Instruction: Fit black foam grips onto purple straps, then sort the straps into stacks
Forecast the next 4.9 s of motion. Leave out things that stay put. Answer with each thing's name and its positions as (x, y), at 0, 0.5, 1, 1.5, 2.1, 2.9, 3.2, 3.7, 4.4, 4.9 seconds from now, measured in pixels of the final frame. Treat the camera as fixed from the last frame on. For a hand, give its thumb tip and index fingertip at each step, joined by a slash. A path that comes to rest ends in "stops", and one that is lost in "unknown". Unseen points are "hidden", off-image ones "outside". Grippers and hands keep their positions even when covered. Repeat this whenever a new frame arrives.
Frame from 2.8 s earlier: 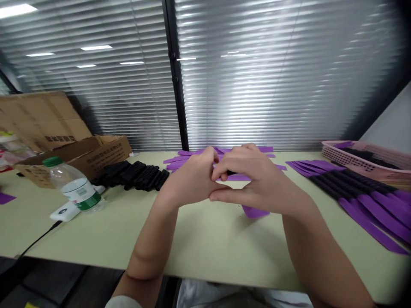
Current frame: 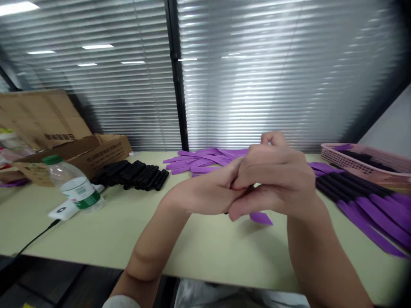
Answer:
purple strap: (258, 217) (257, 218) (231, 215) (231, 215) (246, 210) (246, 151) (248, 151) (242, 153) (258, 148) (248, 149)
right hand: (228, 216)/(245, 191) (223, 207)/(243, 191) (222, 197)/(229, 192) (223, 205)/(237, 198) (229, 191)/(232, 187) (238, 154)/(234, 151) (240, 152)/(237, 151) (238, 155)/(238, 158) (246, 150)/(238, 142) (240, 152)/(240, 150)

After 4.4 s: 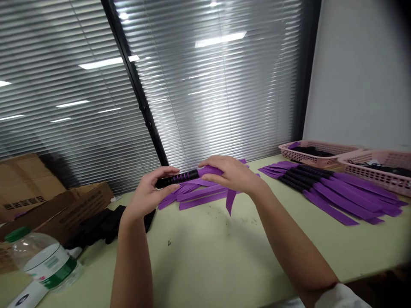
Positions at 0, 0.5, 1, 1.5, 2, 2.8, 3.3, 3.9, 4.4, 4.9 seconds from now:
purple strap: (212, 172) (207, 174) (207, 175) (207, 176) (205, 178) (214, 173) (209, 177) (214, 172) (214, 171) (209, 173)
left hand: (180, 185)/(180, 171) (181, 185)/(183, 173) (184, 186)/(186, 174) (186, 186)/(187, 176) (185, 188)/(187, 176) (184, 186)/(186, 174) (184, 187)/(185, 174) (182, 187)/(185, 175) (180, 187)/(182, 174) (181, 187)/(186, 175)
right hand: (201, 177)/(198, 170) (199, 178)/(202, 175) (199, 179)/(203, 178) (198, 181)/(203, 178) (196, 184)/(202, 179) (204, 179)/(207, 176) (201, 183)/(205, 180) (206, 183)/(205, 170) (207, 179)/(203, 169) (204, 176)/(202, 174)

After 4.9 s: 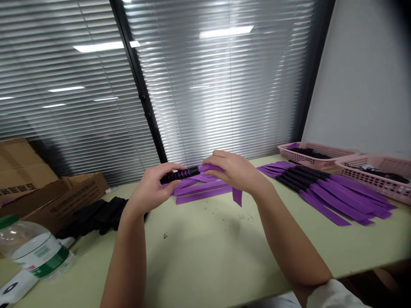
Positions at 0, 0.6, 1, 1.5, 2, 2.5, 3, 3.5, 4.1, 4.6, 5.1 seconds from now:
black foam grip: (180, 175) (179, 174) (180, 170) (182, 171) (182, 172) (179, 171) (177, 172) (178, 174) (180, 172) (177, 171) (176, 166)
left hand: (182, 180)/(186, 168) (181, 179)/(186, 169) (180, 175)/(188, 164) (183, 176)/(190, 166) (184, 178)/(189, 166) (179, 177)/(184, 165) (175, 178)/(182, 168) (179, 179)/(185, 167) (177, 176)/(186, 168) (175, 177)/(180, 166) (173, 172)/(175, 161)
right hand: (206, 171)/(203, 168) (203, 174)/(203, 168) (202, 171)/(203, 164) (203, 171)/(205, 167) (199, 173)/(205, 168) (202, 170)/(206, 164) (197, 177)/(206, 171) (199, 176)/(205, 172) (199, 176)/(204, 173) (199, 174)/(202, 163) (202, 169)/(204, 159)

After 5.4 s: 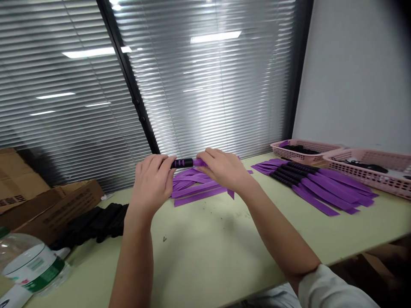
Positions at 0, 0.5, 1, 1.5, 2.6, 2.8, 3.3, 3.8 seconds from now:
purple strap: (200, 163) (205, 167) (202, 169) (205, 171) (201, 169) (199, 169) (199, 171) (234, 209)
black foam grip: (178, 163) (182, 170) (180, 171) (186, 174) (177, 170) (177, 170) (180, 172) (183, 174)
left hand: (173, 170)/(177, 159) (185, 175)/(185, 168) (181, 176)/(182, 169) (187, 179)/(188, 172) (178, 174)/(180, 166) (177, 175)/(180, 166) (180, 177)/(182, 168) (184, 178)/(187, 170)
right hand: (198, 166)/(201, 161) (211, 167)/(212, 169) (211, 166)/(210, 171) (207, 166)/(205, 169) (193, 174)/(202, 171) (193, 172)/(202, 171) (192, 177)/(200, 173) (186, 179)/(197, 170)

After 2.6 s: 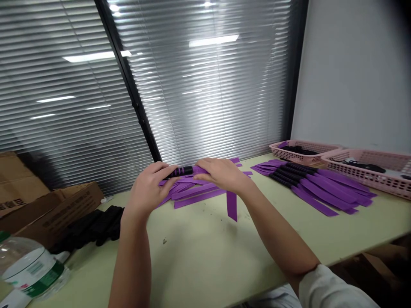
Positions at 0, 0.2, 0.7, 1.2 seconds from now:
purple strap: (200, 170) (198, 170) (198, 173) (234, 210)
right hand: (193, 176)/(201, 173) (193, 174)/(202, 173) (191, 179)/(200, 174) (185, 180)/(196, 171)

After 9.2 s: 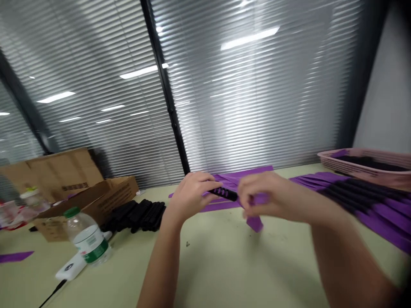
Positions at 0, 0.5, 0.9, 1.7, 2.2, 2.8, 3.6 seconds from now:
purple strap: hidden (256, 212) (267, 210) (240, 179) (243, 185) (248, 179) (251, 174)
black foam grip: (222, 192) (216, 186) (215, 181) (210, 175) (214, 180) (218, 176) (222, 170)
left hand: (218, 193)/(224, 187) (217, 191)/(219, 182) (203, 186)/(203, 178) (196, 177)/(196, 168) (202, 184)/(201, 174) (198, 177)/(197, 175) (183, 169)/(185, 167)

